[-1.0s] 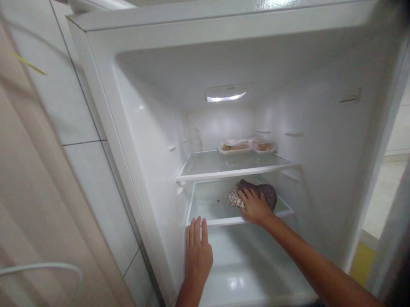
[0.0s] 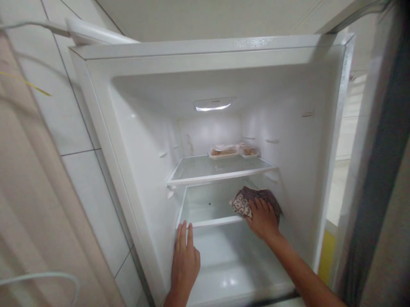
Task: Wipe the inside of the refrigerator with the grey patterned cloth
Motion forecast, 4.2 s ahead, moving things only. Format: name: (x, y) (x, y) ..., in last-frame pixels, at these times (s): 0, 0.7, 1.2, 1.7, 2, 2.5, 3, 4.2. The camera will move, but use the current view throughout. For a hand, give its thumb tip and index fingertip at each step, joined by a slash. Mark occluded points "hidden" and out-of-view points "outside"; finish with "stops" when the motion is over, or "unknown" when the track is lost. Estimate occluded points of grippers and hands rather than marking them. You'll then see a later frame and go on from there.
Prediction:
grey patterned cloth: (256, 203) (193, 204) (196, 188) (242, 186) (198, 202) (216, 204) (255, 203) hidden
left hand: (190, 247)/(192, 226) (191, 241)/(190, 222) (192, 237)/(194, 221) (191, 238)/(194, 221) (191, 243)/(193, 223) (189, 243)/(193, 222) (190, 241)/(193, 221) (194, 240)/(193, 220)
right hand: (248, 214)/(251, 200) (184, 218)/(183, 208) (189, 195)/(188, 188) (234, 192)/(235, 185) (192, 211)/(194, 201) (211, 220)/(210, 206) (247, 215)/(247, 202) unknown

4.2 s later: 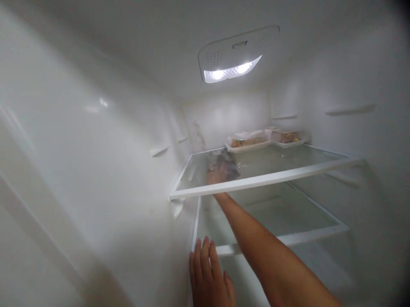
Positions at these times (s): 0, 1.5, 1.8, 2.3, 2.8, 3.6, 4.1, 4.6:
grey patterned cloth: hidden (207, 197) (226, 218) (242, 216) (183, 230) (195, 183) (195, 172) (193, 184)
left hand: (216, 270)/(213, 242) (215, 275)/(212, 244) (223, 250)/(216, 220) (228, 216)/(228, 207) (202, 242)/(201, 228) (204, 196)/(206, 186) (209, 180)/(206, 172) (206, 199)/(208, 186)

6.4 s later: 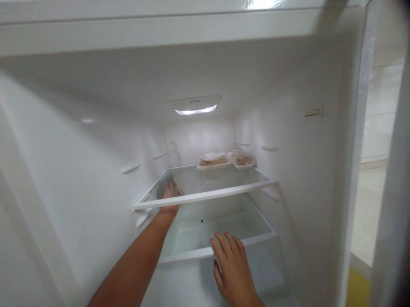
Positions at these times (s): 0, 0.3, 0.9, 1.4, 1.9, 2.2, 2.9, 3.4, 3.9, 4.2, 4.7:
grey patterned cloth: (168, 188) (162, 203) (136, 266) (137, 277) (161, 221) (172, 196) (179, 186) (215, 213) (238, 183) (225, 173) (192, 187)
right hand: (219, 260)/(210, 243) (222, 263)/(210, 243) (226, 268)/(213, 242) (250, 299)/(239, 272) (240, 265)/(229, 241) (241, 267)/(229, 241) (243, 265)/(229, 241) (223, 239)/(212, 231) (249, 179)/(236, 172) (235, 162)/(229, 157) (202, 186)/(196, 183)

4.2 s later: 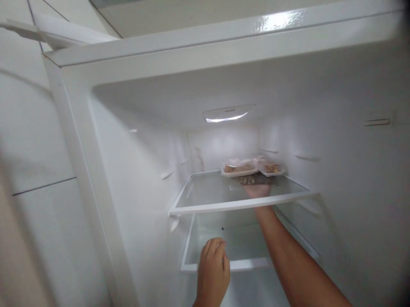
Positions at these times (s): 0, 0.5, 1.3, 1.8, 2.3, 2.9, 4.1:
grey patterned cloth: (254, 180) (221, 194) (311, 240) (230, 251) (207, 195) (219, 170) (258, 190)
left hand: (219, 254)/(227, 245) (219, 253)/(227, 246) (250, 273)/(252, 246) (218, 236)/(229, 232) (212, 209)/(217, 183) (215, 171)/(216, 173) (300, 212)/(280, 186)
right hand: (264, 169)/(258, 164) (231, 192)/(225, 190) (337, 243)/(311, 221) (277, 256)/(247, 240) (282, 213)/(276, 191) (232, 195)/(224, 189) (305, 183)/(296, 173)

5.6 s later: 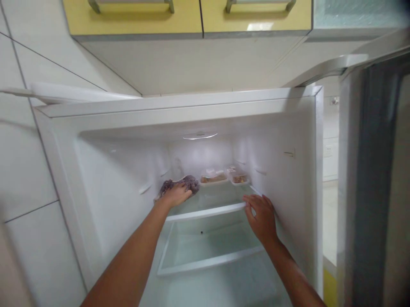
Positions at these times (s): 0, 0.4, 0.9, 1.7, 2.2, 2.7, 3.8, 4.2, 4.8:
grey patterned cloth: (181, 186) (186, 199) (217, 190) (226, 199) (176, 207) (171, 214) (238, 205) (252, 159) (255, 158)
right hand: (248, 204)/(242, 200) (247, 204)/(241, 200) (248, 204)/(241, 199) (248, 200)/(240, 186) (245, 205)/(241, 192) (194, 229)/(179, 208) (242, 216)/(230, 199) (257, 177)/(247, 158) (244, 174)/(241, 161)

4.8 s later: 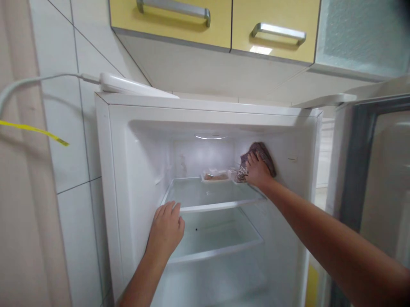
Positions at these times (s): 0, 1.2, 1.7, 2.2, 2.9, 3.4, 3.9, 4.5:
grey patterned cloth: (258, 162) (267, 172) (276, 186) (257, 160) (251, 151) (273, 154) (245, 152) (251, 163)
left hand: (177, 216)/(180, 206) (183, 220)/(181, 205) (181, 204)/(181, 197) stops
right hand: (247, 175)/(244, 163) (253, 180)/(252, 173) (261, 198)/(257, 191) (245, 172)/(242, 166) (240, 157)/(240, 156) (259, 156)/(258, 154) (236, 157)/(234, 152) (244, 161)/(243, 161)

